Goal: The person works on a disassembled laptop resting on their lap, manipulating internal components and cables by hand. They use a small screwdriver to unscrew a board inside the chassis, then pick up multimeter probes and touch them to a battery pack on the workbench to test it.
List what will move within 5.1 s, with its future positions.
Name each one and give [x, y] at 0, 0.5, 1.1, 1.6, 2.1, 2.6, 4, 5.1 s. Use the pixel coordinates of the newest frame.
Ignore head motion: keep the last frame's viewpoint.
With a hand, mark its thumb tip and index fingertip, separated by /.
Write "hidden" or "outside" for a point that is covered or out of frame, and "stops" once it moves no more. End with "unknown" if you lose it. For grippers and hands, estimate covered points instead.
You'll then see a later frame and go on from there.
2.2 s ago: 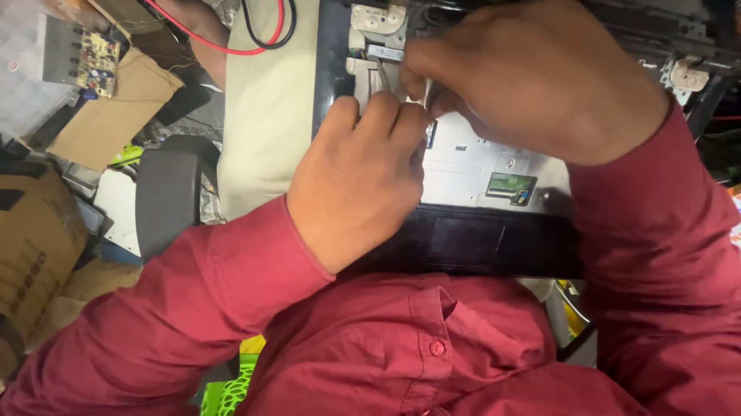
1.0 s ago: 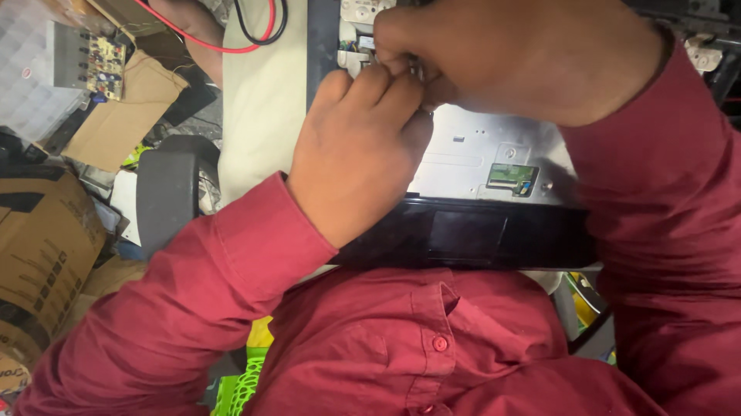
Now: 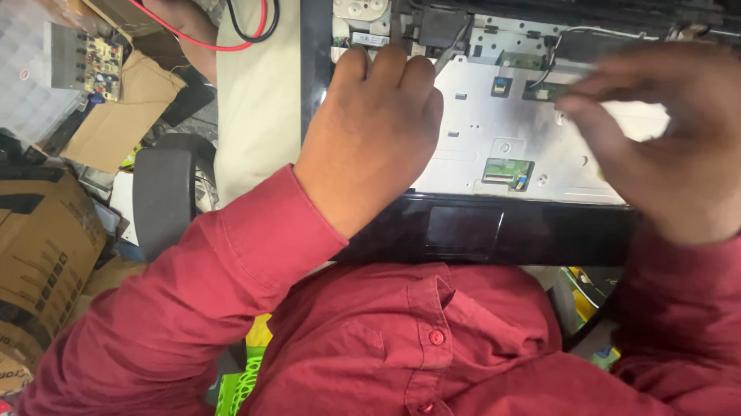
flat grey display cable with blue pull tab: [396, 31] [421, 40] [433, 37] [429, 42] [410, 43] [410, 43] [449, 34] [459, 37]
left hand: [416, 115]/[407, 112] [442, 126]/[434, 118] [459, 122]/[463, 114] [452, 125]/[453, 113] [395, 74]/[397, 67] [396, 119]/[361, 115] [398, 119]/[401, 96] [388, 124]/[397, 87]
right hand: [582, 108]/[611, 74] [703, 143]/outside [690, 139]/[722, 119] [695, 129]/[723, 111] [598, 174]/[617, 151] [576, 146]/[594, 124] [457, 96]/[461, 72] [459, 92]/[463, 70]

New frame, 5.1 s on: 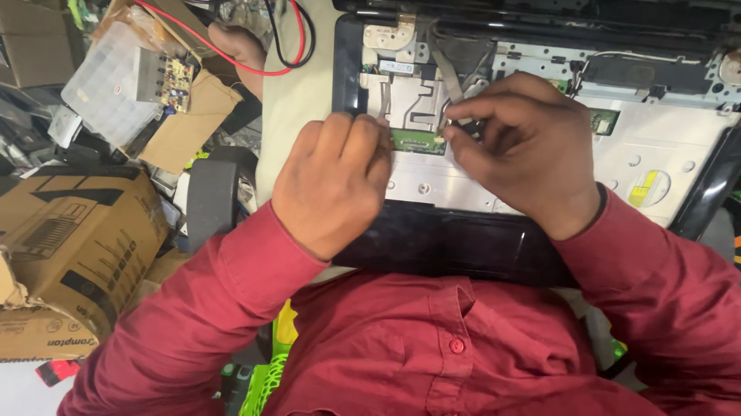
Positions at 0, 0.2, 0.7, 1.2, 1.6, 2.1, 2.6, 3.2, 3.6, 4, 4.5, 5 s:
flat grey display cable with blue pull tab: [450, 81] [451, 80] [449, 83] [440, 80] [437, 79] [439, 80] [438, 79] [435, 75] [437, 77] [435, 81] [431, 80] [409, 75]
short grey cable with white-labelled connector: [384, 99] [385, 98] [385, 99] [380, 95] [379, 97] [382, 96] hidden hidden hidden hidden hidden [378, 84]
left hand: [375, 167]/[382, 133] [377, 165]/[384, 135] [380, 145]/[384, 124] [372, 141]/[368, 113] [357, 143]/[360, 135] [364, 142]/[357, 142] [373, 135]/[367, 133] [371, 123]/[367, 118] [376, 122]/[369, 116] [369, 119]/[365, 117] [371, 127]/[364, 123] [336, 115]/[349, 117]
right hand: [451, 133]/[453, 113] [449, 133]/[453, 114] [447, 135]/[451, 117] [441, 132]/[444, 116] [440, 131]/[443, 114] [441, 129]/[445, 119] [437, 126]/[441, 114] [436, 126]/[440, 109] [438, 128]/[441, 112] [437, 131]/[438, 114] [434, 131]/[437, 115] [405, 134]/[398, 120]

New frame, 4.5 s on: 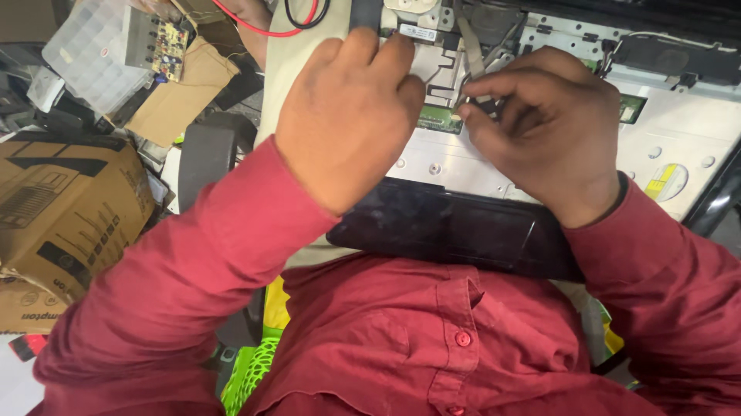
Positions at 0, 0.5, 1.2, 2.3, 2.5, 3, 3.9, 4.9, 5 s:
flat grey display cable with blue pull tab: [472, 52] [449, 42] hidden [431, 46] [430, 26] [457, 55] [481, 75] [464, 65] [465, 59]
short grey cable with white-labelled connector: hidden [400, 55] [401, 50] hidden hidden [420, 57] stops
left hand: [398, 103]/[391, 98] [359, 86]/[374, 89] [367, 104]/[368, 90] [381, 115]/[387, 82] [395, 112]/[410, 89] [422, 124]/[444, 92] [441, 132]/[467, 108] [435, 126]/[458, 95] [424, 104]/[462, 71]
right hand: [467, 112]/[474, 93] [435, 114]/[431, 96] [417, 104]/[411, 98] [531, 63]/[520, 36] [473, 109]/[476, 81] [483, 112]/[486, 92] [493, 123]/[496, 103] [482, 105]/[491, 95] [488, 106]/[487, 95]

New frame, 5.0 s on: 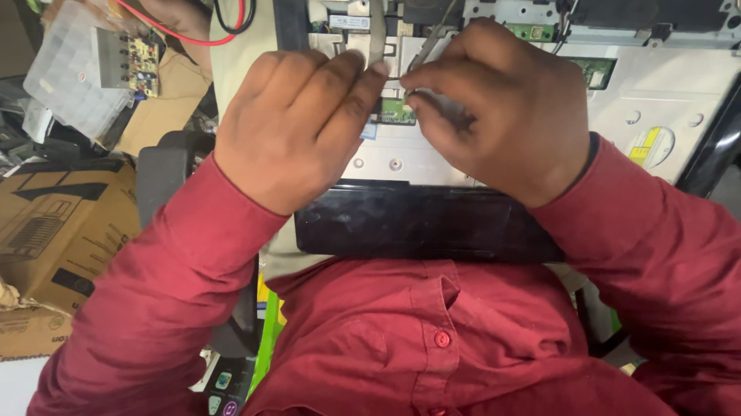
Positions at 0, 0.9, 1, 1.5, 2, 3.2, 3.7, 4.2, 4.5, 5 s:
flat grey display cable with blue pull tab: [377, 49] [390, 40] [391, 38] [376, 52] [378, 39] [380, 47] [378, 50] [382, 56] [385, 58] [391, 52]
left hand: [343, 108]/[372, 65] [376, 113]/[393, 81] [373, 115]/[390, 87] [348, 132]/[347, 93] [354, 141]/[355, 102] [336, 106]/[350, 61] [325, 95]/[345, 61] [335, 97]/[340, 60] [335, 87]/[335, 60] [340, 128]/[336, 74]
right hand: [422, 100]/[415, 88] [430, 66]/[401, 29] [428, 66]/[393, 25] [422, 67]/[375, 33] [422, 94]/[373, 64] [427, 88]/[400, 88] [405, 87]/[389, 83] [388, 89]/[395, 74] stops

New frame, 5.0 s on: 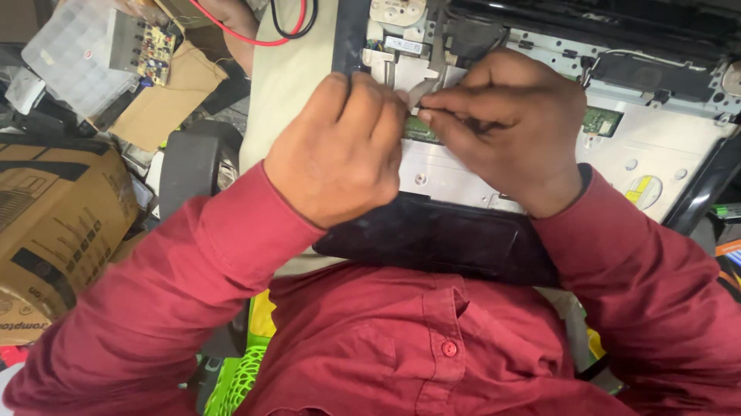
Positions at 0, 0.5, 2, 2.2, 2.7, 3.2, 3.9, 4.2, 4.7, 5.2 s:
flat grey display cable with blue pull tab: [432, 79] [435, 77] [433, 85] [434, 91] [442, 96] [442, 97] [437, 90] [434, 90] [426, 92] [427, 93]
left hand: [378, 138]/[384, 90] [409, 157]/[403, 141] [386, 152]/[410, 118] [377, 159]/[395, 124] [400, 165]/[406, 139] [403, 175]/[415, 141] [404, 172]/[408, 143] [397, 164]/[403, 135] [393, 167]/[403, 137] [402, 157]/[404, 134]
right hand: [423, 108]/[436, 96] [439, 104]/[437, 92] [454, 171]/[471, 157] [443, 182]/[455, 171] [440, 186]/[449, 157] [434, 193]/[445, 156] [424, 173]/[430, 137] [419, 159]/[435, 151] [416, 163]/[433, 163] [450, 234]/[459, 203]

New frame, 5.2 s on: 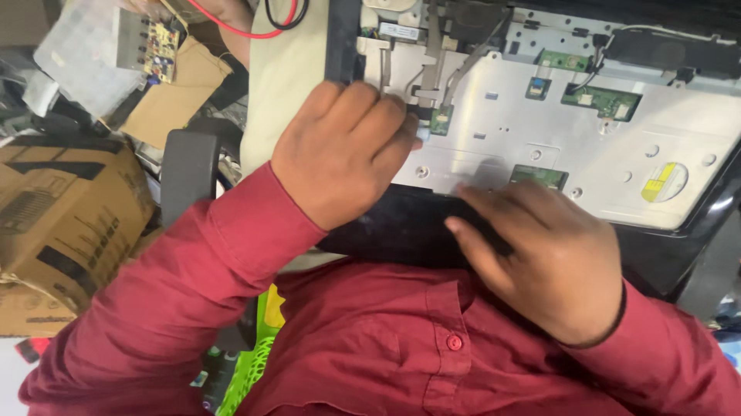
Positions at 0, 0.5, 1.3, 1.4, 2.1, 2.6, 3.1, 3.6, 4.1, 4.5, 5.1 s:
flat grey display cable with blue pull tab: [428, 76] [440, 84] [436, 89] [436, 88] [437, 91] [440, 91] [439, 83] [437, 82] [434, 69] stops
left hand: [403, 145]/[404, 120] [426, 134]/[433, 120] [410, 146]/[426, 126] [411, 144]/[426, 126] [416, 164]/[430, 132] [425, 179]/[440, 141] [448, 158]/[449, 134] [430, 172]/[444, 142] [413, 160]/[404, 115] [411, 150]/[401, 111] [406, 156]/[404, 113]
right hand: [456, 226]/[465, 193] [456, 233]/[463, 201] [450, 228]/[460, 202] [450, 225]/[460, 200] [452, 230]/[462, 202] [453, 228]/[463, 202] [454, 225]/[466, 198] [453, 223]/[462, 196] [446, 214]/[458, 187] [445, 211]/[456, 185] [439, 208]/[453, 185]

